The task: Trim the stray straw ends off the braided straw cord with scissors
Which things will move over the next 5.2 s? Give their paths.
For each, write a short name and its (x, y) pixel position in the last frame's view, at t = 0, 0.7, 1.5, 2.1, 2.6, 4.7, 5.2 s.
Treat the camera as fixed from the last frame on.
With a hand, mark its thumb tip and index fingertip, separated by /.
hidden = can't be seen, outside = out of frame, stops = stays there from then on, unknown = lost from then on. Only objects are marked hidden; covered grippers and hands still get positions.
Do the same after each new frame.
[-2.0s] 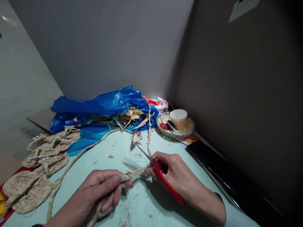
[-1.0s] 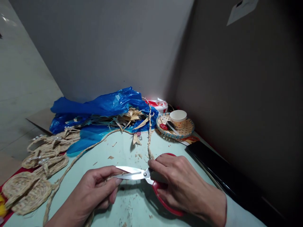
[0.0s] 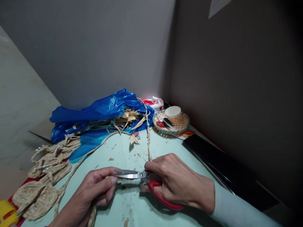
red-handled scissors: (149, 178) (154, 164) (163, 153) (160, 158) (160, 157) hidden hidden
braided straw cord: (129, 177) (133, 167) (134, 165) (131, 168) (133, 168) (126, 145) (128, 145)
left hand: (123, 173)/(125, 177) (126, 171)/(126, 176) (122, 172)/(120, 183) (117, 165)/(116, 177) (123, 167)/(119, 184) (120, 150)/(119, 154) (117, 151)/(113, 157)
right hand: (145, 187)/(156, 183) (153, 164)/(151, 169) (157, 154)/(158, 158) (156, 157)/(157, 162) (157, 157)/(156, 161) unknown

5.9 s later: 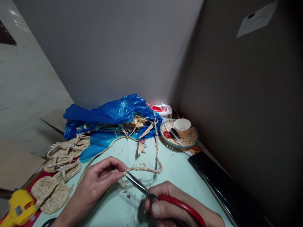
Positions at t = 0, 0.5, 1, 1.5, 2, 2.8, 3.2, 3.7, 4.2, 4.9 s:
red-handled scissors: (159, 198) (158, 209) (156, 204) (158, 201) (161, 195) (169, 165) (158, 158) (150, 128) (147, 122) (153, 165)
braided straw cord: (135, 168) (129, 185) (128, 193) (131, 171) (133, 167) (143, 165) (144, 173) (137, 158) (140, 151) (139, 140)
left hand: (124, 169)/(123, 171) (119, 185)/(120, 172) (117, 187)/(122, 177) (122, 172)/(122, 167) (127, 174)/(124, 176) (136, 183)/(134, 176) (148, 200)/(142, 193) (137, 197)/(139, 178) (143, 148)/(144, 148) (140, 135)/(137, 135)
right hand: (150, 207)/(148, 217) outside (143, 226)/outside (144, 222)/(161, 215) (148, 219)/(159, 208) (155, 167)/(162, 173) (143, 163)/(151, 152) (141, 131)/(144, 131) (138, 126)/(137, 125) (147, 179)/(150, 162)

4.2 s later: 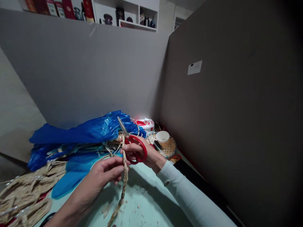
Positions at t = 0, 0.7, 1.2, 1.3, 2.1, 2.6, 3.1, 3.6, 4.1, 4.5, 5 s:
red-handled scissors: (131, 139) (139, 181) (139, 181) (139, 180) (142, 183) (156, 163) (148, 178) (145, 182) (145, 184) (146, 184) (160, 160)
braided straw cord: (125, 169) (124, 158) (128, 160) (128, 160) (129, 162) (138, 166) (136, 164) (133, 161) (133, 166) (134, 169) (146, 173)
left hand: (128, 165)/(129, 165) (125, 152)/(122, 153) (131, 160)/(126, 157) (132, 159)/(127, 158) (134, 159)/(131, 160) (146, 170)/(139, 171) (140, 166)/(135, 161) (141, 167)/(134, 164) (142, 168)/(137, 164) (141, 169)/(136, 165) (148, 179)/(148, 176)
right hand: (122, 145)/(122, 143) (134, 199)/(135, 179) (135, 193)/(137, 173) (137, 191)/(137, 177) (137, 186)/(138, 190) (143, 166)/(149, 161) (139, 189)/(145, 177) (141, 193)/(143, 183) (138, 188)/(144, 189) (135, 193)/(144, 191) (151, 162)/(153, 158)

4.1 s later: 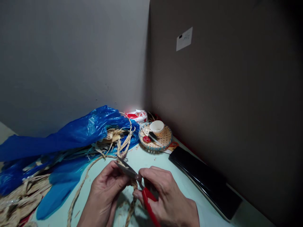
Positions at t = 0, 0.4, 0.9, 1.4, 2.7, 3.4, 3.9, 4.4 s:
red-handled scissors: (142, 185) (144, 184) (155, 155) (162, 149) (153, 159) (161, 150) (158, 154) (159, 151)
braided straw cord: (124, 169) (126, 172) (142, 173) (147, 170) (148, 179) (147, 170) (141, 170) (143, 171)
left hand: (136, 170)/(130, 165) (135, 170)/(129, 165) (144, 180)/(144, 175) (145, 180)/(143, 193) unknown
right hand: (135, 191)/(142, 190) (132, 197)/(142, 192) (146, 160)/(148, 153) (151, 158)/(155, 147) (144, 166)/(149, 157) (153, 157)/(155, 148) (146, 161)/(152, 152) (147, 159)/(153, 149)

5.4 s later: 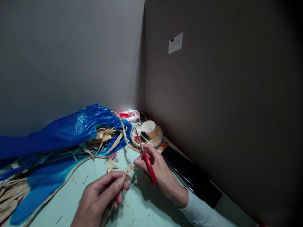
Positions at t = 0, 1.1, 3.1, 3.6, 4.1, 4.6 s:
red-handled scissors: (144, 155) (133, 172) (145, 158) (137, 171) (139, 171) (139, 168)
braided straw cord: (129, 168) (112, 164) (128, 167) (111, 163) stops
left hand: (127, 175)/(127, 176) (113, 172)/(113, 166) (128, 179)/(126, 173) (113, 173)/(111, 164) (117, 173)/(115, 174) (118, 171)/(113, 166)
right hand: (133, 160)/(139, 149) (135, 185)/(131, 172) (133, 167)/(139, 155) (140, 177)/(134, 168) (140, 170)/(135, 165) (145, 169)/(138, 169)

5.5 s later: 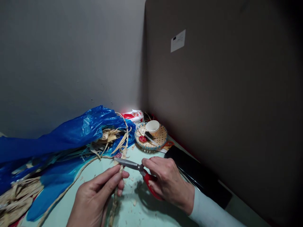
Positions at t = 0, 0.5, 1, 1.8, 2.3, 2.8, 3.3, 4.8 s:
red-handled scissors: (144, 171) (148, 166) (151, 160) (152, 171) (152, 169) (151, 169) (146, 178) (145, 179)
braided straw cord: (122, 166) (136, 170) (138, 166) (133, 178) (133, 177) (126, 176) (118, 174) (112, 176)
left hand: (126, 172)/(124, 166) (136, 172)/(136, 171) (135, 174)/(133, 183) (128, 170)/(128, 175) (124, 173)/(125, 179) (120, 167)/(119, 174) (109, 172)/(110, 180) (116, 176)/(120, 181)
right hand: (150, 176)/(143, 175) (137, 172)/(139, 165) (141, 165)/(149, 170) (139, 182)/(148, 188) (140, 177)/(142, 187) (139, 173)/(144, 185) (140, 187)/(146, 190) (150, 182)/(142, 174)

